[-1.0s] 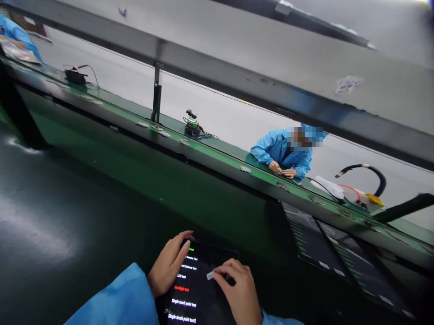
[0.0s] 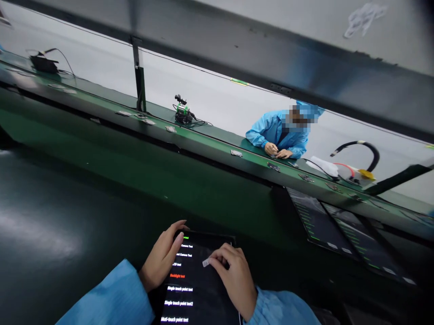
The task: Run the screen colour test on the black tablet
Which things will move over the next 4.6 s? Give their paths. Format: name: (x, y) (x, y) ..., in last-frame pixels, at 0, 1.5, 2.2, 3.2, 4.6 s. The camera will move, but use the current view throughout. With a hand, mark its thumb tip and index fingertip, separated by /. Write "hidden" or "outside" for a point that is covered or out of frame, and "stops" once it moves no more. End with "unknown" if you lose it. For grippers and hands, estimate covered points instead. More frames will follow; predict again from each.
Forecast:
black tablet with small white sticker: (200, 286) (206, 292) (207, 292) stops
left hand: (181, 233)/(185, 222) (201, 254)/(203, 249) (201, 247)/(204, 248) (200, 248)/(205, 254) (206, 256)/(207, 246)
right hand: (209, 257)/(209, 265) (224, 240)/(222, 242) stops

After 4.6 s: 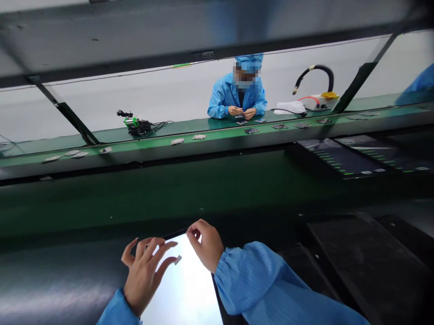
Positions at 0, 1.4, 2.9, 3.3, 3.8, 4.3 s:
left hand: (174, 256)/(176, 246) (173, 252)/(178, 251) (175, 251)/(179, 256) (173, 254)/(177, 254) (174, 255)/(177, 257) (173, 258)/(174, 252)

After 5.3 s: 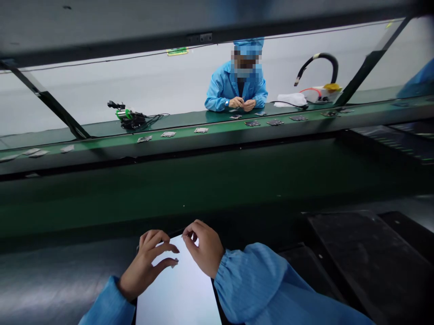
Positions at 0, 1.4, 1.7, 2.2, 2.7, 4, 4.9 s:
black tablet with small white sticker: (178, 288) (175, 292) (176, 293) (177, 292) (169, 245) (178, 316) outside
left hand: (175, 257)/(173, 253) (167, 261)/(165, 264) (163, 260)/(160, 262) (169, 259)/(167, 262) (115, 261)/(118, 258) outside outside
right hand: (187, 237)/(185, 239) (188, 237)/(185, 241) (189, 237)/(184, 241) (188, 235)/(185, 239) (188, 233)/(184, 237) (186, 241)/(184, 245) outside

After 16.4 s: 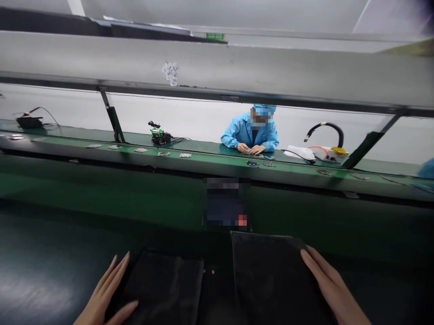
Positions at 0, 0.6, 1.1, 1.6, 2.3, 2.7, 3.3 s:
black tablet with orange fruit wallpaper: (163, 291) (163, 269) (159, 267) (158, 268) (150, 282) (148, 286) (148, 284)
black tablet with fox wallpaper: (277, 282) (252, 282) (252, 280) (251, 284) (253, 286) (254, 282) (254, 292)
left hand: (131, 286)/(129, 253) (201, 248)/(205, 243) (194, 246)/(198, 237) (196, 244)/(198, 236) (101, 288)/(112, 258) outside/(108, 262) (105, 271)/(118, 259)
right hand: (298, 253)/(293, 245) (277, 259)/(278, 245) (272, 260)/(276, 253) (271, 260)/(273, 255) (265, 284)/(272, 245) (280, 266)/(279, 248) (273, 269)/(276, 246)

